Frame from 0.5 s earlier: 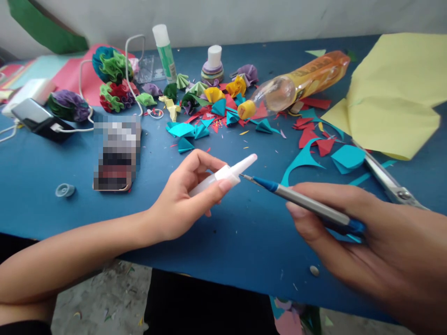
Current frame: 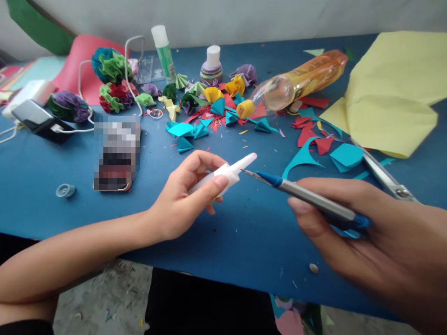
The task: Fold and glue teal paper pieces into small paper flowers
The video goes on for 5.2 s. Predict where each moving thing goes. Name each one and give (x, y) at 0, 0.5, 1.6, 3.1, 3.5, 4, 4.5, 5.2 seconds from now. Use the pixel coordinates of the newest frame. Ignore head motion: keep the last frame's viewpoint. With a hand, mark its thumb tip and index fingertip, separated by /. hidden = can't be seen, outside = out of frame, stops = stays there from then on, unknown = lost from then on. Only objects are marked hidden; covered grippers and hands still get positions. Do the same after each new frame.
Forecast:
blue and silver drawing compass: (314, 199) hidden (310, 198) (315, 195) (308, 192) stops
left hand: (230, 175)/(224, 171) (222, 166)/(220, 164) (233, 176)/(224, 169) (231, 172)/(222, 168) (236, 177)/(223, 170) stops

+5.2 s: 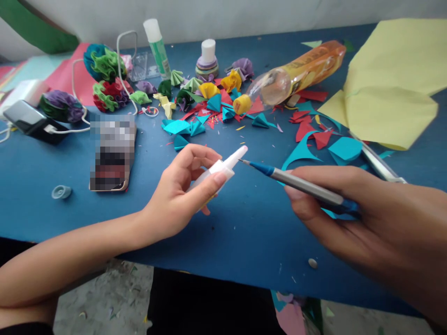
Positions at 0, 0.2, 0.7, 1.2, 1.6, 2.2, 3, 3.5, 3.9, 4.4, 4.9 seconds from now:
blue and silver drawing compass: (306, 188) (307, 189) (310, 183) (307, 183) (302, 193) (307, 191) (300, 194) (302, 192) (295, 192) stops
right hand: (298, 183)/(281, 179) (298, 182)/(284, 179) (302, 177)/(278, 175) (298, 176)/(282, 173) (300, 185)/(278, 180) (298, 182)/(282, 177) (295, 188)/(280, 180) (299, 188)/(276, 180) (290, 188)/(271, 179) (293, 189)/(272, 180) (293, 188)/(270, 177)

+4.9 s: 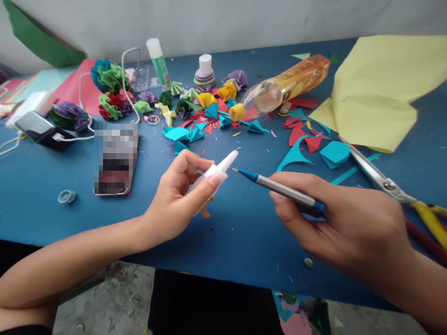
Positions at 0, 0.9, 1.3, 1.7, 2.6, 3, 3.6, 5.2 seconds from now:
blue and silver drawing compass: (284, 190) (304, 185) (286, 186) (283, 189) (291, 185) (287, 187) (307, 185) (284, 189)
left hand: (222, 173)/(209, 172) (222, 174)/(211, 172) (221, 174)/(210, 171) (224, 181)/(213, 174) (222, 177)/(209, 169) (221, 183)/(211, 170) stops
right hand: (282, 189)/(262, 179) (278, 184)/(269, 182) (278, 182)/(265, 182) (273, 188)/(260, 187) (275, 188)/(268, 187) (274, 185)/(261, 185) (280, 181)/(271, 180) (280, 187)/(261, 183)

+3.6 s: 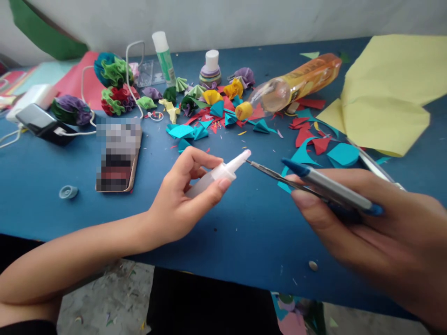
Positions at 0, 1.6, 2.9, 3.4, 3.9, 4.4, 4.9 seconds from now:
white glue bottle with yellow label: (217, 177) (216, 180) (216, 178) (217, 181) (213, 177) (235, 195) (251, 218)
blue and silver drawing compass: (323, 189) (297, 192) hidden hidden hidden (260, 177) (255, 173)
left hand: (230, 181)/(219, 169) (231, 183)/(217, 173) (231, 176)/(220, 172) (236, 185)/(221, 173) (221, 159)/(217, 157) (242, 187)/(231, 173) (244, 194)/(245, 192)
right hand: (292, 183)/(282, 182) (291, 189)/(270, 185) unknown

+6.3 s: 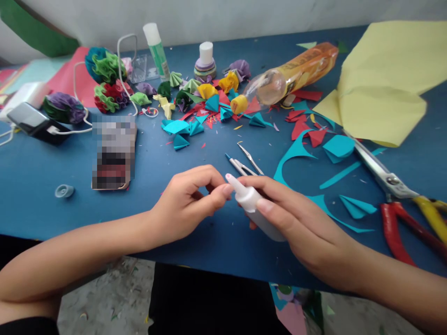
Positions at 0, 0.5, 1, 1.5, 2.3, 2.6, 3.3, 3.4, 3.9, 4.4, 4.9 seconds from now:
white glue bottle with yellow label: (257, 208) (251, 200) (259, 208) (263, 207) (249, 200) (248, 203) (251, 213) (251, 214) (251, 214) (253, 215) (242, 228)
left hand: (232, 187)/(223, 202) (244, 198)/(231, 196) (245, 194)/(230, 196) (238, 191)/(242, 193) (236, 189)/(237, 189) (233, 188)/(235, 191) (233, 187)/(234, 188) (232, 185)/(233, 187) (237, 189)/(233, 186) (230, 175)/(229, 198) (223, 166)/(232, 188)
right hand: (253, 196)/(228, 187) (251, 205)/(224, 182) (259, 193)/(229, 185) (250, 204)/(233, 182) (229, 216)/(224, 181) (232, 212)/(221, 179) (237, 209)/(219, 173) (240, 209)/(218, 173) (239, 206)/(221, 168) (239, 208)/(220, 170) (230, 220)/(208, 184)

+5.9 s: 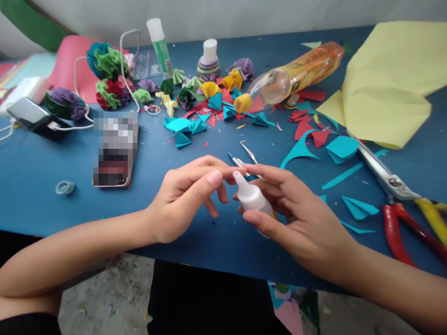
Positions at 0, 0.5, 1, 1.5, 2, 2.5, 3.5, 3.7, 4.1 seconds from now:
white glue bottle with yellow label: (254, 202) (256, 184) (286, 154) (298, 145) (274, 141) (283, 139) stops
folded teal paper piece: hidden hidden hidden hidden (198, 124) (201, 125) (244, 190) (243, 191) (249, 193)
left hand: (223, 171)/(249, 181) (217, 147)/(223, 157) (222, 151)/(222, 151) (214, 148)/(217, 140) (192, 140)/(192, 125) (200, 133)/(199, 130) (241, 190)/(228, 181) (247, 192)/(230, 187) (243, 191)/(235, 191)
right hand: (242, 209)/(237, 167) (248, 186)/(247, 171) (267, 155)/(269, 139) (273, 152)/(285, 130) (272, 149)/(269, 133) (266, 159)/(259, 144) (244, 196)/(241, 182) (247, 197)/(243, 185) (246, 208)/(252, 182)

